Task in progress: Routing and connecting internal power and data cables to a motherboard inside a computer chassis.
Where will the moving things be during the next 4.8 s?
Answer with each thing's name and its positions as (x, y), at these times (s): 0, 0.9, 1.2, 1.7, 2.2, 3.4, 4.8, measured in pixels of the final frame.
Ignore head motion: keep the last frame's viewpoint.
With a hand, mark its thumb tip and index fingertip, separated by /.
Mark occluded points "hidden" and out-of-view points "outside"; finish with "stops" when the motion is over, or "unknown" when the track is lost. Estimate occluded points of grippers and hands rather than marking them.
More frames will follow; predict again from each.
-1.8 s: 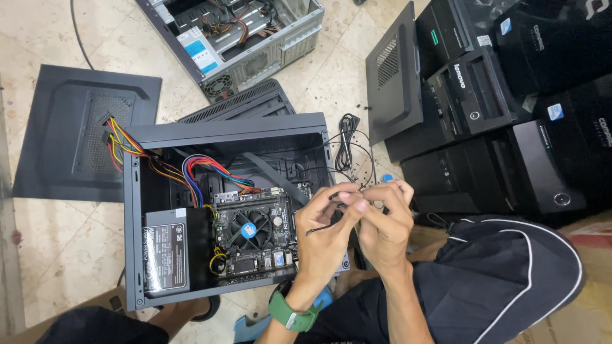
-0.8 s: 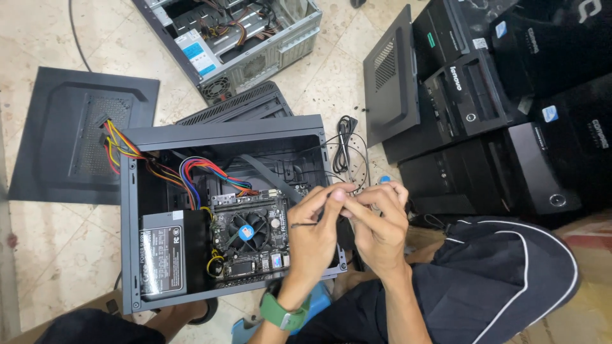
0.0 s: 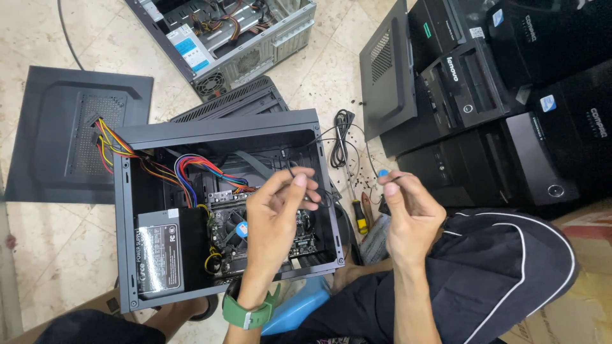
thin black front-panel wire bundle: (369, 166) (373, 167) (373, 168) (370, 177) (356, 180) (370, 176) (321, 87)
left hand: (304, 179)/(314, 173) (312, 184)/(328, 176) (346, 209)/(358, 212) (357, 208)/(368, 199) (344, 185)/(355, 177) (303, 168)/(308, 149) (284, 105)/(296, 101)
right hand: (385, 186)/(390, 174) (410, 181)/(417, 160) (416, 183)/(421, 165) (432, 191)/(424, 177) (351, 205)/(357, 201) (414, 189)/(422, 190) (331, 255)/(332, 217)

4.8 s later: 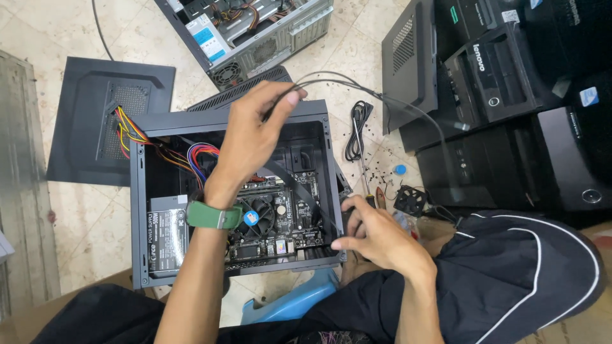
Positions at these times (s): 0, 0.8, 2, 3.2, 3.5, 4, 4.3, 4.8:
thin black front-panel wire bundle: (333, 78) (355, 154) (316, 130) (310, 77) (274, 82) (313, 71) (313, 94) (320, 71)
left hand: (293, 97)/(307, 92) (330, 158)/(337, 159) (303, 140)/(315, 114) (254, 93)/(251, 111) (252, 98)/(250, 111) (253, 92)/(252, 109) (246, 86)/(249, 98) (256, 98)/(219, 54)
right hand: (339, 249)/(344, 212) (420, 175)/(426, 155) (325, 145)/(308, 117) (336, 95)/(352, 15) (268, 107)/(235, 81) (388, 50)/(384, 58) (450, 123)/(445, 148) (342, 155)/(345, 163)

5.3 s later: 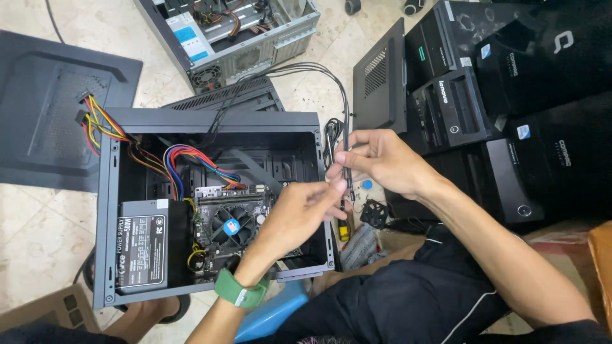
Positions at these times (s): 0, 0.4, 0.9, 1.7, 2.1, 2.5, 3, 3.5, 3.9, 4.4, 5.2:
thin black front-panel wire bundle: (335, 80) (344, 82) (346, 81) (347, 81) (345, 84) (346, 87) (355, 97) (353, 100) (354, 106) stops
left hand: (341, 184)/(344, 201) (353, 200)/(338, 187) (341, 193)/(343, 181) (341, 186)/(346, 180) (339, 187)/(342, 180) (340, 192)/(348, 193) (339, 196)/(338, 180) (337, 194)/(338, 181) (337, 190)/(339, 187) (336, 189)/(340, 187) (344, 198)/(345, 180)
right hand: (338, 155)/(336, 159) (340, 151)/(336, 151) (342, 149)/(338, 148) (342, 148)/(342, 144) (353, 143)/(359, 131) (370, 188)/(344, 175) (365, 179)/(353, 173) (364, 183)/(352, 174) (363, 184)/(350, 176) (367, 181)/(353, 173) (369, 178)/(353, 174)

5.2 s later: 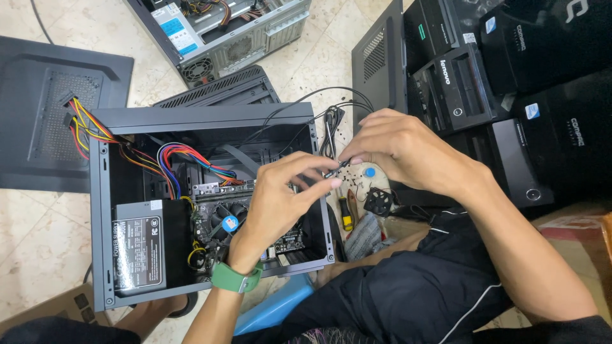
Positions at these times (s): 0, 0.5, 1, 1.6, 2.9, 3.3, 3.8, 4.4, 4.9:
thin black front-panel wire bundle: (344, 90) (343, 107) (344, 109) (346, 113) (341, 110) (342, 110) (341, 110) (344, 115) (345, 121)
left hand: (336, 185)/(337, 167) (327, 171)/(330, 160) (327, 173)/(330, 161) (327, 171)/(328, 158) (332, 183)/(328, 180) (330, 178)/(330, 170) (323, 168)/(331, 169) stops
right hand: (362, 163)/(345, 160) (356, 157)/(345, 147) (360, 136)/(350, 125) (351, 167)/(339, 159) (364, 170)/(343, 168) (359, 170)/(344, 167) (357, 168)/(340, 168) (360, 167)/(339, 160) (354, 171)/(365, 146)

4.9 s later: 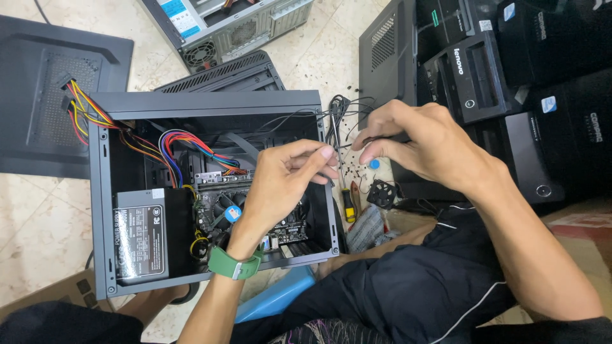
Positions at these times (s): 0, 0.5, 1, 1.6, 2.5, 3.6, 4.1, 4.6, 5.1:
left hand: (328, 153)/(337, 157) (327, 154)/(335, 156) (333, 159)/(341, 159) (326, 148)/(342, 163) (328, 159)/(330, 155) (333, 165)/(336, 154) (335, 172)/(336, 160) stops
right hand: (364, 160)/(377, 134) (370, 147)/(364, 138) (367, 150)/(360, 142) (366, 159)/(359, 157) (363, 156)/(351, 139) (351, 162)/(347, 153) (351, 170)/(347, 158) (352, 173)/(345, 162) (352, 176)/(347, 163)

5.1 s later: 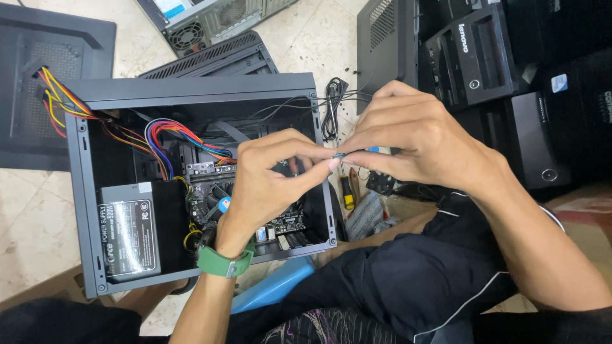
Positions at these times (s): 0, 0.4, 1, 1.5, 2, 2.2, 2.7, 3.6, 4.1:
thin black front-panel wire bundle: (352, 95) (350, 101) (353, 108) (350, 111) (313, 98) (307, 105) (296, 142) (336, 152) (333, 164)
left hand: (330, 167)/(332, 155) (332, 169)/(332, 154) (272, 204)/(266, 204) (272, 200)/(263, 202) (296, 179)/(297, 174) (291, 192)/(299, 176) (296, 209)/(297, 204) (322, 201)/(321, 202) (323, 206)/(320, 203)
right hand: (349, 167)/(344, 154) (351, 165)/(346, 153) (390, 178)/(385, 170) (389, 185)/(379, 172) (326, 190)/(317, 180) (326, 197)/(312, 186) (329, 200)/(318, 191) (348, 196)/(339, 193) (354, 207)/(340, 193)

